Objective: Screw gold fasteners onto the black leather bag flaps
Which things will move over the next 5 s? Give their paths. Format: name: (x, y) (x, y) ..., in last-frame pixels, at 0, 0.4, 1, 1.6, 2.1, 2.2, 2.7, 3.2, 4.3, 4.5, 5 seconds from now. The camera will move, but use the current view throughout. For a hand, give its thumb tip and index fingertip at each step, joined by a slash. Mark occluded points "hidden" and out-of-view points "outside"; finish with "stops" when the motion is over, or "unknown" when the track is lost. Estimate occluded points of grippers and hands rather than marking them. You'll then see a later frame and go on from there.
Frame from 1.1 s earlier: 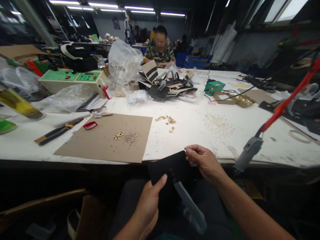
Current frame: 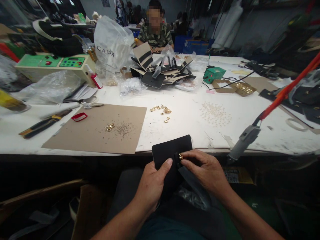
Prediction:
black leather bag flap with wrapped handle: (174, 167) (171, 167) (168, 155) (172, 173) (182, 198) (185, 198) (184, 181) (180, 171) (180, 173) (179, 170) (177, 168)
gold ring fastener: (180, 157) (178, 157) (174, 151) (172, 159) (182, 190) (184, 191) hidden hidden hidden hidden hidden
left hand: (173, 158)/(175, 155) (169, 159)/(173, 155) (170, 162)/(175, 162) (174, 212)/(172, 167) (175, 191)/(159, 161) (177, 194)/(168, 172) (177, 162)/(172, 156) (173, 143)/(174, 137) (174, 145)/(176, 140) stops
right hand: (183, 160)/(180, 158) (180, 160)/(179, 160) (178, 155)/(175, 155) (176, 185)/(174, 162) (195, 208)/(187, 195) (195, 204)/(186, 195) (184, 163)/(181, 166) (178, 143)/(177, 142) (180, 140)/(183, 142) (203, 128)/(203, 129) (210, 129)/(210, 130)

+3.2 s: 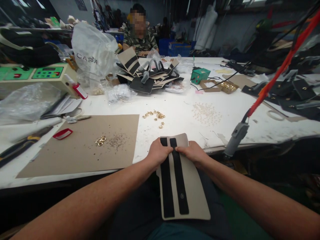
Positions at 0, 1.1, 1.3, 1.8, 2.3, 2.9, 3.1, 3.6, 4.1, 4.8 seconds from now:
gray electric screwdriver: (237, 139) (237, 139) (237, 139) (237, 139) (237, 139) (237, 139) (237, 139) (237, 139) (237, 136) (200, 121)
left hand: (172, 149)/(172, 143) (172, 152)/(173, 146) (172, 152)/(173, 146) (174, 153)/(174, 146) stops
right hand: (176, 149)/(175, 148) (178, 145)/(181, 147) (198, 130)/(198, 130) (205, 130)/(204, 131) (206, 130)/(206, 132) (175, 147)/(175, 150) (174, 148)/(174, 151) (175, 145)/(176, 146) (228, 143)/(238, 142) (179, 127)/(183, 132)

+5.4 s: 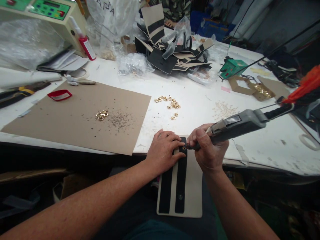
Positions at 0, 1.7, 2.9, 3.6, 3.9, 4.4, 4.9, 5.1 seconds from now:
black leather bag flap with wrapped handle: (181, 179) (184, 182) (190, 221) (186, 210) (188, 203) (186, 187) (194, 190) (203, 185)
gray electric screwdriver: (231, 127) (252, 151) (255, 156) stops
gold ring fastener: hidden hidden (203, 181) (211, 173) (204, 166) (196, 155) (198, 140) (201, 135)
left hand: (185, 155)/(185, 146) (183, 154)/(185, 145) (189, 196)/(188, 171) (193, 171)/(197, 160) (191, 165)/(197, 158) (185, 156)/(187, 148) (180, 148)/(189, 150) (197, 175)/(196, 163)
right hand: (197, 128)/(201, 138) (238, 151)/(236, 150) outside (209, 182)/(205, 171) (205, 173)/(202, 164) (212, 174)/(217, 159) (224, 169)/(208, 157) (236, 168)/(224, 153)

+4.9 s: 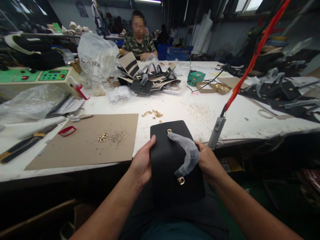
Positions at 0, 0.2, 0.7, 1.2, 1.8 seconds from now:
black leather bag flap with wrapped handle: (175, 163) (178, 157) (172, 144) (169, 144) (171, 150)
gold ring fastener: (170, 131) (169, 127) (168, 115) (163, 116) (166, 123)
left hand: (158, 138)/(167, 140) (168, 149)/(172, 146) (170, 144)/(166, 134) (171, 146)/(170, 138) (172, 149)/(172, 144)
right hand: (186, 143)/(182, 142) (192, 139)/(191, 135) (181, 161)/(184, 161) (179, 161)/(182, 161) (181, 164)/(176, 160)

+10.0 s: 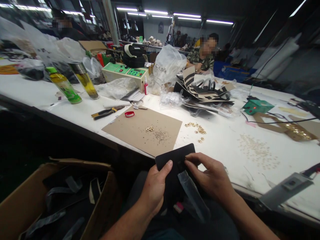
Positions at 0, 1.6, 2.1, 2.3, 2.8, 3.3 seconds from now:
black leather bag flap with wrapped handle: (180, 177) hidden hidden hidden (235, 233) (243, 234)
gold ring fastener: hidden hidden hidden hidden (234, 224) (234, 216)

